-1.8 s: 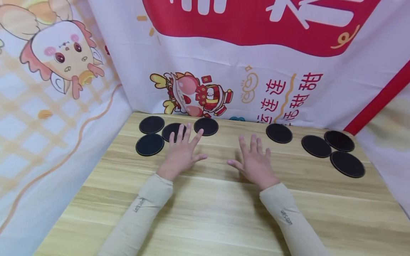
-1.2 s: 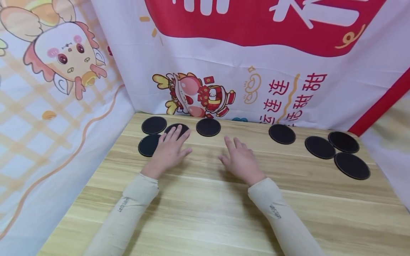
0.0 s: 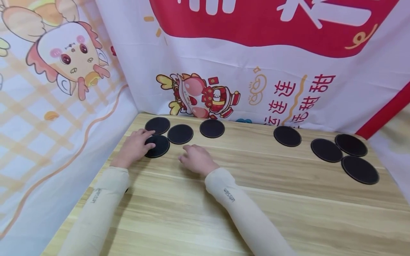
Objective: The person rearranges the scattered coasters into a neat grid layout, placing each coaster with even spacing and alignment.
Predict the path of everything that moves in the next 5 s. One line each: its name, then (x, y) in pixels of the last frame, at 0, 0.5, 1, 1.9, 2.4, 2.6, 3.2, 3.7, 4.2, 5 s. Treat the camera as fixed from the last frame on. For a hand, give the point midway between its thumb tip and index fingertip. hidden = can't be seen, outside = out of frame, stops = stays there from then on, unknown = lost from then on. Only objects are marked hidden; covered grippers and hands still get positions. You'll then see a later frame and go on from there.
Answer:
round dark green-black coaster: (156, 146) (156, 146) (155, 147) (158, 148) (171, 147) (176, 148) (188, 151) (198, 160) (205, 164) (204, 165)
left hand: (152, 138) (147, 141) (146, 145) (144, 146) (156, 146) (161, 146) (174, 147) (187, 155) (193, 162) (196, 165)
right hand: (179, 151) (169, 154) (162, 155) (169, 147) (181, 143) (186, 143) (197, 148) (207, 156) (211, 159) (210, 161)

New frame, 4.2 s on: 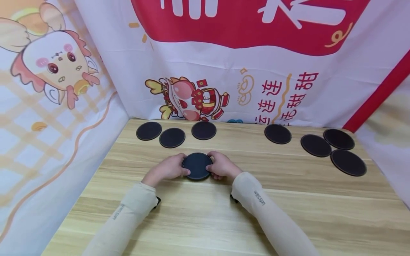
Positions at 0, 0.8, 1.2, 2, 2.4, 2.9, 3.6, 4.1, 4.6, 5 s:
round black coaster: (172, 138) (172, 138) (172, 138) (172, 138) (172, 138) (172, 138) (174, 137) (175, 130) (178, 127) (186, 129)
left hand: (186, 164) (188, 167) (188, 167) (187, 164) (175, 146) (163, 138) (164, 133) (160, 133) (164, 127) (172, 128)
right hand: (203, 161) (202, 163) (202, 165) (202, 163) (197, 147) (186, 137) (181, 134) (180, 128) (185, 123) (194, 125)

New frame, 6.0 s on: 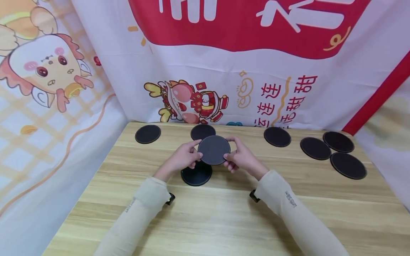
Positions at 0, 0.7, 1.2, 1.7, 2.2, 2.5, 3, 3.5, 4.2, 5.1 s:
round black coaster: (214, 150) (225, 160) (228, 167) (229, 173) stops
left hand: (199, 147) (211, 156) (215, 165) (215, 169) (215, 168) (216, 163) (201, 149) (169, 138) (138, 131) (136, 130)
right hand: (221, 147) (234, 157) (236, 164) (235, 169) (233, 170) (227, 165) (204, 152) (194, 145) (185, 139) (165, 131)

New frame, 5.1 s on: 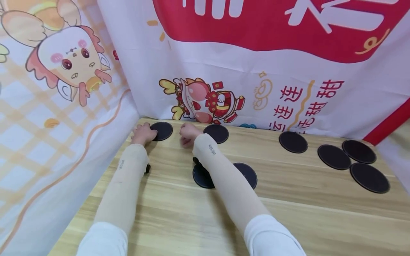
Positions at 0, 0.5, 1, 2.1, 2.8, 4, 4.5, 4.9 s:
round black coaster: (160, 131) (161, 130) (161, 130) (175, 122) (185, 116) (215, 130) (231, 140) (244, 148)
left hand: (149, 127) (152, 126) (148, 125) (160, 120) (170, 113) (198, 124) (215, 133) (229, 140)
right hand: (178, 130) (176, 129) (171, 132) (183, 118) (194, 111) (222, 125) (239, 136) (252, 143)

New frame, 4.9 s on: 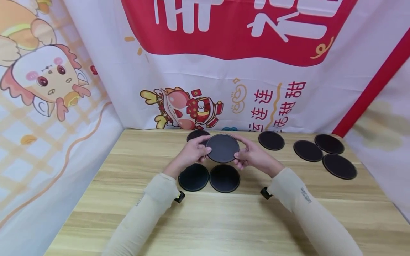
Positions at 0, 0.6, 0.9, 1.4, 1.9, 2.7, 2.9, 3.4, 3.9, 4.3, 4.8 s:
round black coaster: (222, 148) (238, 155) (246, 160) (258, 170) (261, 179) (257, 181) stops
left hand: (209, 142) (225, 149) (233, 153) (245, 164) (247, 176) (250, 175) (250, 175) (244, 164) (222, 148) (199, 135) (188, 136)
right hand: (230, 144) (246, 151) (254, 156) (266, 167) (268, 174) (262, 175) (257, 175) (242, 162) (223, 147) (213, 141) (205, 140)

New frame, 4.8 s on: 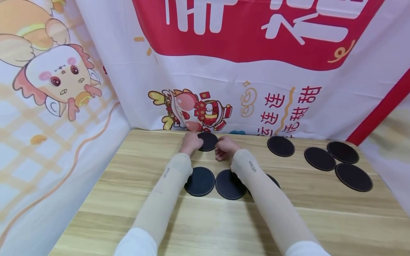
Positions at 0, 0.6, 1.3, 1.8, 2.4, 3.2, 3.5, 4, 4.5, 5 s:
round black coaster: (206, 142) (214, 140) (235, 140) (261, 148) (282, 162) (304, 184) (306, 189) (303, 195) (302, 195) (301, 191)
left hand: (195, 138) (199, 141) (221, 136) (244, 144) (265, 156) (285, 176) (286, 186) (284, 190) (287, 185) (285, 183)
right hand: (212, 143) (221, 139) (243, 136) (269, 146) (290, 160) (311, 181) (313, 187) (309, 192) (307, 192) (307, 188)

